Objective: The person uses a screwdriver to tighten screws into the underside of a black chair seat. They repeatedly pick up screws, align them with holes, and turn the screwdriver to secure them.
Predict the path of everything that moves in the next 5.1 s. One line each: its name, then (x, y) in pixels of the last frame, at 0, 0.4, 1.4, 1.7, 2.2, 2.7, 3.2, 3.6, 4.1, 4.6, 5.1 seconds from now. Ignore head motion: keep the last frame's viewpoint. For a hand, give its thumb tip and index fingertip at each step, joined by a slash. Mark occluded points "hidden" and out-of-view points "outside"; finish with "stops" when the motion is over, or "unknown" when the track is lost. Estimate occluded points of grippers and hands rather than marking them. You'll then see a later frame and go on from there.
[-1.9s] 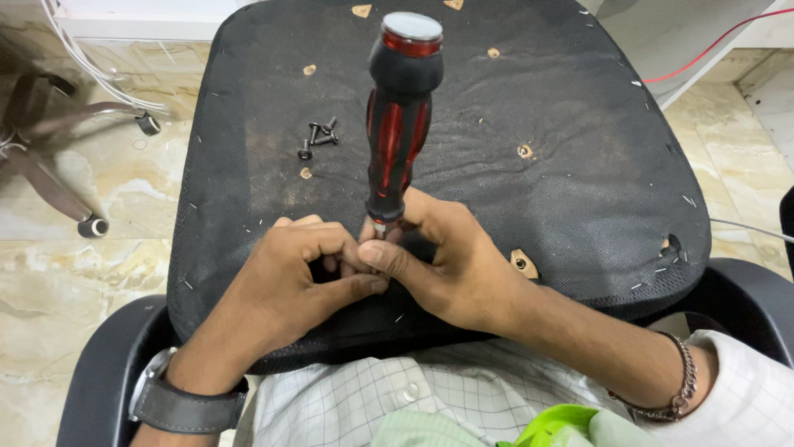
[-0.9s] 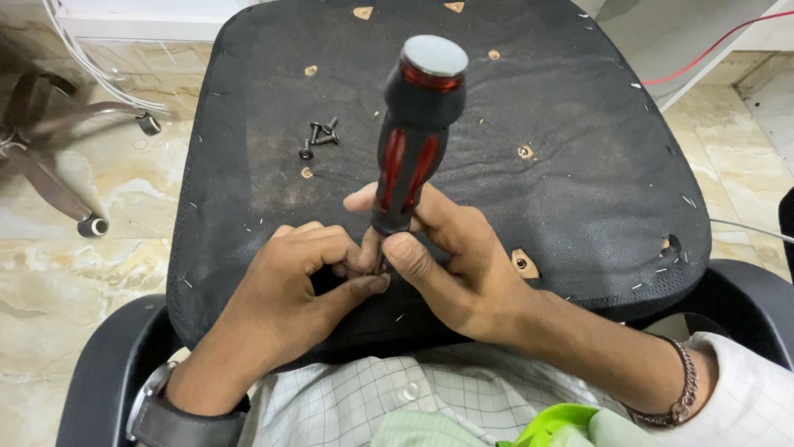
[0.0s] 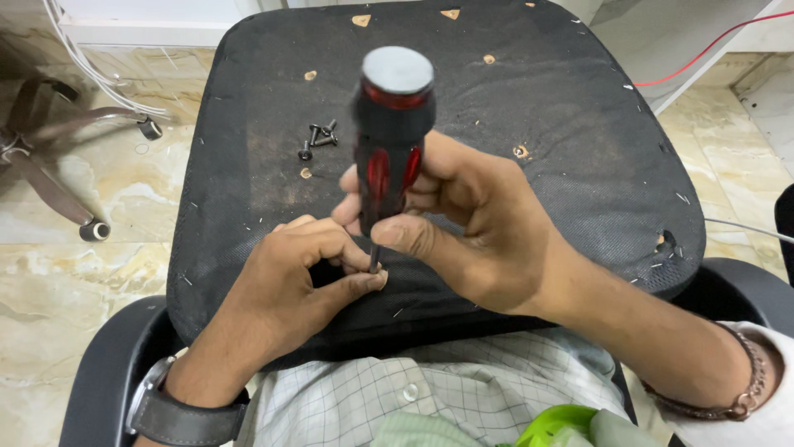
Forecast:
red and black screwdriver: (388, 164) (384, 149) (410, 166) (368, 198) (396, 195) (483, 207) (389, 150) (407, 146) (375, 162) (400, 142) (379, 171)
right hand: (376, 236)/(366, 173) (391, 229)/(363, 160) (371, 257)/(352, 177) (345, 285)/(344, 224) (355, 286)/(361, 231) (372, 283)/(378, 195) (353, 233)/(372, 182) (362, 222)/(374, 149) (351, 243)/(356, 167) (347, 213)/(381, 143) (346, 260)/(347, 203)

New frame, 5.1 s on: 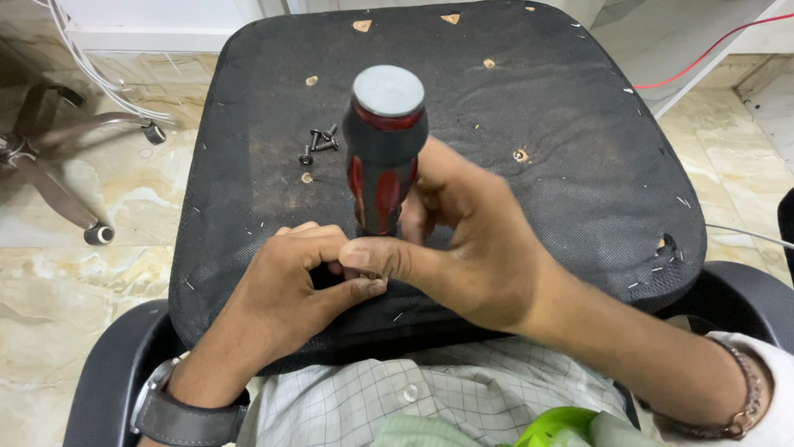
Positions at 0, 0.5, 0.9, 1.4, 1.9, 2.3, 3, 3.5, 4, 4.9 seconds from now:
red and black screwdriver: (382, 174) (401, 159) (411, 143) (410, 147) (495, 78) (542, 96) (530, 113) (531, 118) (533, 135) (554, 122)
black chair seat: (434, 183) (434, 183) (434, 183) (434, 183) (434, 183) (434, 183) (453, 164) (432, 156) (399, 163) (408, 166)
small pile of black screws: (319, 144) (319, 144) (319, 144) (319, 144) (319, 144) (319, 144) (341, 127) (336, 125) (337, 130) (321, 141)
left hand: (380, 288)/(360, 281) (383, 289)/(363, 285) (384, 288)/(366, 284) (386, 289)/(360, 279) (384, 284)/(364, 279) (367, 281)/(364, 266) (338, 150)/(342, 116) (337, 147)/(340, 122) (333, 153)/(336, 138) (337, 154)/(346, 133)
right hand: (350, 260)/(352, 205) (358, 243)/(362, 193) (368, 235)/(371, 192) (374, 252)/(372, 191) (480, 116)/(489, 113) (509, 115)/(527, 135) (495, 132)/(507, 155) (496, 139)/(506, 152) (498, 156)/(507, 167) (517, 141)/(524, 159)

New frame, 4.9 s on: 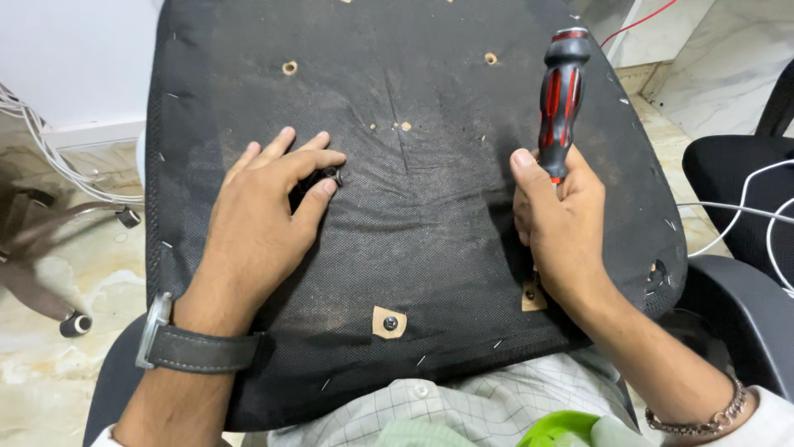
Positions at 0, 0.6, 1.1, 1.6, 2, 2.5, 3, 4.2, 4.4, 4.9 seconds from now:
red and black screwdriver: (557, 137) (541, 139) (527, 136) (511, 134) (495, 151) (492, 152) (489, 156) (534, 140) (532, 134) (540, 131)
black chair seat: (412, 192) (411, 200) (435, 191) stops
black screw: hidden hidden hidden hidden hidden hidden (338, 190) (364, 150) (436, 212) (462, 244)
small pile of black screws: (323, 178) (305, 190) (315, 179) (313, 179) (314, 182) (312, 180) (313, 191) (316, 180) stops
left hand: (330, 182)/(338, 158) (322, 202)/(295, 136) (335, 197)/(320, 154) (332, 196)/(317, 156) (332, 197)/(317, 160) (331, 197)/(317, 159) (334, 200)/(334, 182) (361, 154)/(362, 158) (444, 220)/(437, 212) (462, 258)/(458, 240)
right hand: (520, 157)/(527, 175) (503, 158)/(525, 186) (494, 158)/(513, 186) (481, 164)/(503, 187) (465, 184)/(490, 203) (465, 186)/(487, 203) (462, 190)/(485, 205) (522, 150)/(509, 193) (520, 149)/(511, 195) (497, 163)/(497, 172)

